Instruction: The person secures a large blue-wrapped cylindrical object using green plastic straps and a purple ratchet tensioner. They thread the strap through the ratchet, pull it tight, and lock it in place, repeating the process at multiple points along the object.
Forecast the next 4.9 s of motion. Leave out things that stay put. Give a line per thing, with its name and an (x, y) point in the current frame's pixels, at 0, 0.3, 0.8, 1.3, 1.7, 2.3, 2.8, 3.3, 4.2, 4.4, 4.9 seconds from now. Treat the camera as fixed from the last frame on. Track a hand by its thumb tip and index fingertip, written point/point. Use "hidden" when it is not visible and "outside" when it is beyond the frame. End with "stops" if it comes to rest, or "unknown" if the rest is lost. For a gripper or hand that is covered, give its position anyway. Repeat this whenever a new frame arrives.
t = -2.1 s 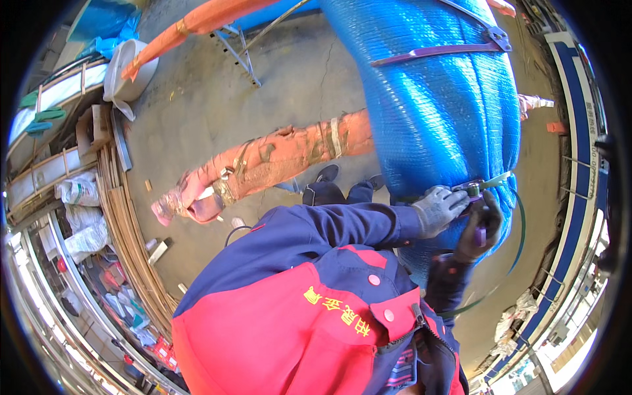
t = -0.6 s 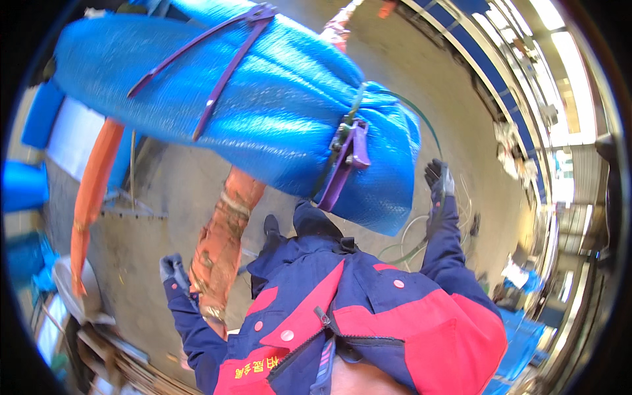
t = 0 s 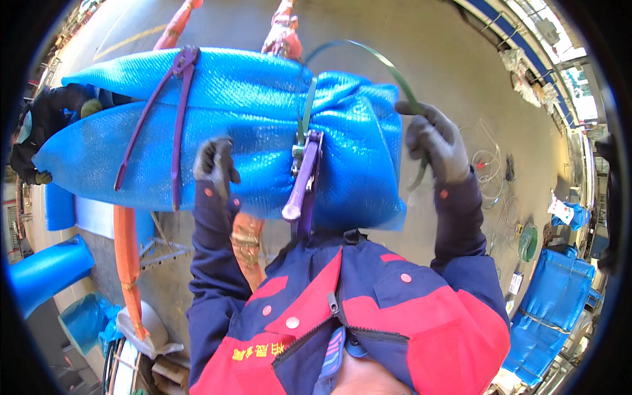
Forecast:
green plastic strap: (370, 51) (244, 174) (300, 143) (296, 130) stops
small metal strap seal: hidden hidden (236, 115) (296, 101) (295, 109) hidden hidden hidden hidden hidden hidden
left hand: (225, 145)/(229, 144) (162, 122)/(164, 113) (233, 117)/(234, 104) (296, 98)/(297, 94) (295, 109)/(294, 105) (298, 114)/(299, 109) (292, 119)/(292, 116) (287, 129)/(289, 118) (286, 130)/(280, 122) (286, 131)/(284, 124) (284, 125)/(285, 119)
right hand: (421, 129)/(405, 114) (279, 278)/(265, 268) (371, 238)/(371, 235) (324, 98)/(314, 99) (308, 106)/(306, 112) (318, 111)/(313, 105) (317, 114)/(309, 108) (329, 102)/(321, 104) stops

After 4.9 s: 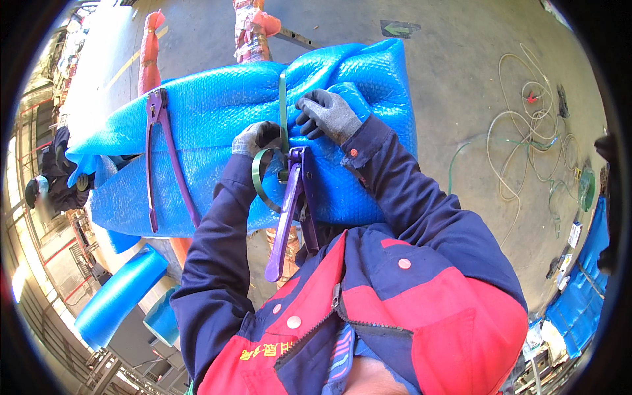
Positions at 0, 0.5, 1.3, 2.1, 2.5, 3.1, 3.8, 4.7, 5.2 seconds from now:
small metal strap seal: hidden hidden (277, 119) hidden hidden hidden (289, 132) (290, 116) (290, 118)
left hand: (275, 132)/(275, 124) (279, 134)/(282, 121) (265, 113)/(277, 115) (290, 119)/(284, 115) (284, 132)/(285, 121) (279, 139)/(280, 128) (292, 133)/(284, 126) (291, 119)/(284, 114) (293, 123)/(280, 115)
right hand: (300, 102)/(300, 106) (298, 109)/(295, 110) (287, 119)/(279, 107) (290, 120)/(288, 126) (298, 114)/(288, 119) (296, 113)/(292, 120) (295, 105)/(289, 94) (299, 110)/(292, 91) (298, 104)/(297, 91)

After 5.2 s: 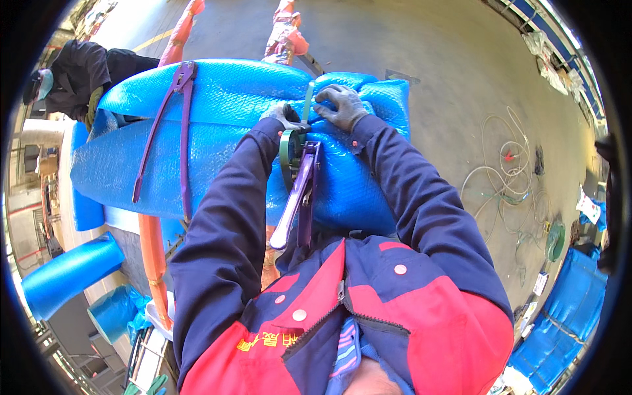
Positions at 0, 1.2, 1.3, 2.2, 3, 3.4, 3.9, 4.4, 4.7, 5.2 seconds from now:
long-handled purple strap crimper: (174, 109) (183, 90) (193, 90) (305, 102) (314, 115) (308, 107) (313, 96) (306, 108) (303, 108) (309, 111)
left hand: (306, 127)/(295, 119) (193, 195)/(192, 185) (196, 206)/(193, 192) (155, 111)/(154, 104) (180, 109)/(183, 78) (276, 138)/(288, 125) (288, 145)/(302, 134) (290, 145)/(301, 133) (293, 151)/(303, 135) (159, 79)/(170, 76)
right hand: (318, 110)/(319, 100) (173, 107)/(159, 51) (163, 112)/(142, 52) (422, 76)/(410, 72) (424, 105)/(411, 98) (423, 104)/(411, 99) (440, 98)/(426, 92) (424, 104)/(411, 98) (418, 107)/(405, 103) (415, 109)/(404, 105)

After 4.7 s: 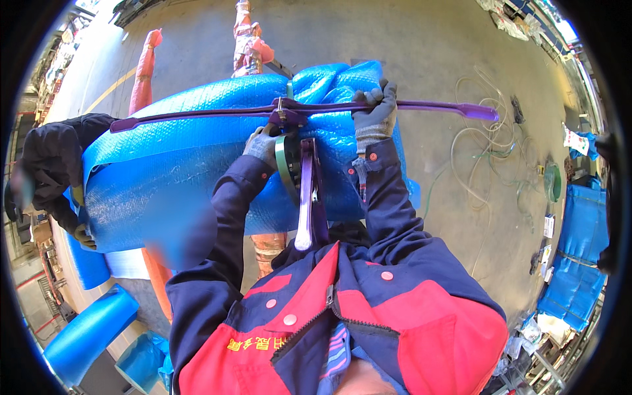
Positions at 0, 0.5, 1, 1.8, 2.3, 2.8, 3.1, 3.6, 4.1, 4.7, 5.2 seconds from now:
long-handled purple strap crimper: (286, 111) (291, 113) (291, 119) (287, 124) (296, 122) (295, 120) (292, 119) (296, 125) (290, 115) (288, 142) (336, 82)
left hand: (287, 154)/(293, 136) (137, 114)/(147, 108) (142, 129)/(150, 125) (145, 155)/(155, 149) (126, 124)/(131, 119) (104, 131)/(109, 134) (61, 128)/(68, 131) unknown
right hand: (398, 83)/(384, 82) (394, 86)/(383, 85) (390, 82)/(380, 82) (381, 74)/(371, 76) (392, 95)/(385, 94) (512, 109)/(495, 101) (548, 77)/(530, 72) unknown

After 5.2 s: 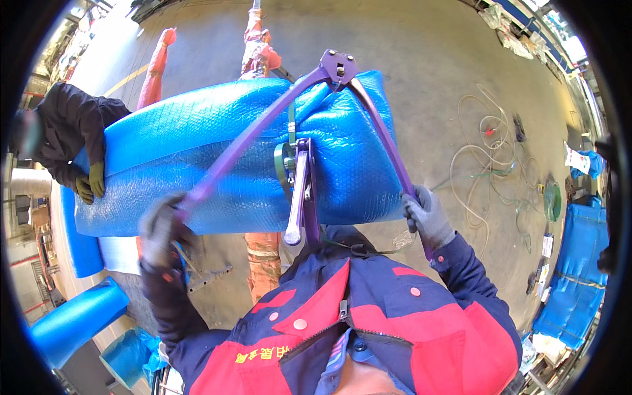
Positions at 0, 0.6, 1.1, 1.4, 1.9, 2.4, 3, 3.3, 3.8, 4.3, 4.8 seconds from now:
purple ratchet strap tensioner: (301, 184) (301, 184) (310, 185) (316, 167) (317, 170) (335, 180) (293, 224) (298, 271) (316, 342) (294, 371) (296, 387)
long-handled purple strap crimper: (334, 84) (331, 120) (349, 131) stops
green plastic strap: (280, 164) (280, 164) (300, 174) (313, 163) (315, 166) (319, 182) (322, 227) (329, 249) (371, 364) (312, 390) outside
left hand: (171, 214)/(181, 204) (363, 274)/(363, 237) (292, 200)/(313, 211) (330, 201)/(321, 209) (335, 210)/(332, 202) (358, 223)/(363, 219) (319, 250)/(311, 228) (317, 295)/(296, 278) (334, 347)/(317, 345) (314, 370)/(307, 371) (309, 391)/(299, 390)
right hand: (406, 198)/(403, 198) (386, 196)/(395, 182) (305, 211)/(319, 216) (311, 203)/(313, 204) (310, 216)/(326, 204) (345, 238)/(359, 221) (334, 277)/(327, 248) (387, 289)/(372, 272) (365, 377)/(359, 373) (323, 381)/(323, 372) (290, 388)/(287, 387)

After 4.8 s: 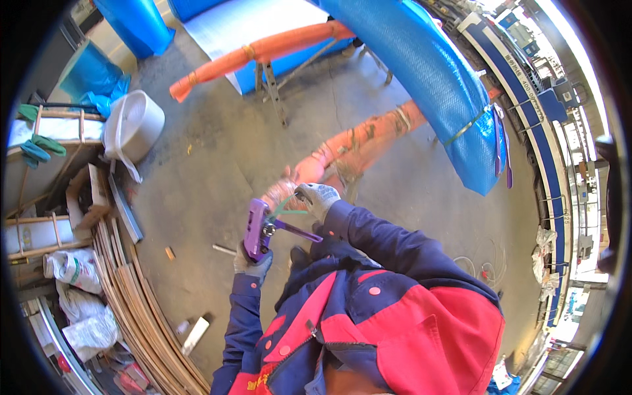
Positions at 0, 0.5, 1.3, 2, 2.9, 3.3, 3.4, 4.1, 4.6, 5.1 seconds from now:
purple ratchet strap tensioner: (263, 228) (189, 183) (198, 107) (265, 31) (252, 40) (250, 43) (251, 46) (259, 56) (268, 67) (272, 68)
green plastic strap: (283, 205) (220, 215) (221, 90) (297, 30) (278, 29) (271, 25) (265, 29) hidden hidden hidden
left hand: (267, 250)/(249, 239) (198, 203)/(197, 200) (198, 121)/(201, 126) (249, 73)/(255, 77) (239, 65)/(244, 67) (142, 136)/(142, 139) (131, 153)/(130, 155) (133, 105)/(133, 109) (173, 63)/(173, 67) (198, 27)/(200, 28)
right hand: (302, 199)/(299, 194) (243, 176)/(246, 168) (185, 131)/(192, 136) (263, 47)/(262, 51) (261, 42)/(259, 49) (248, 48)/(248, 51) (250, 48)/(249, 51) (249, 62)/(249, 66) (250, 75)/(256, 83) (254, 77)/(263, 83)

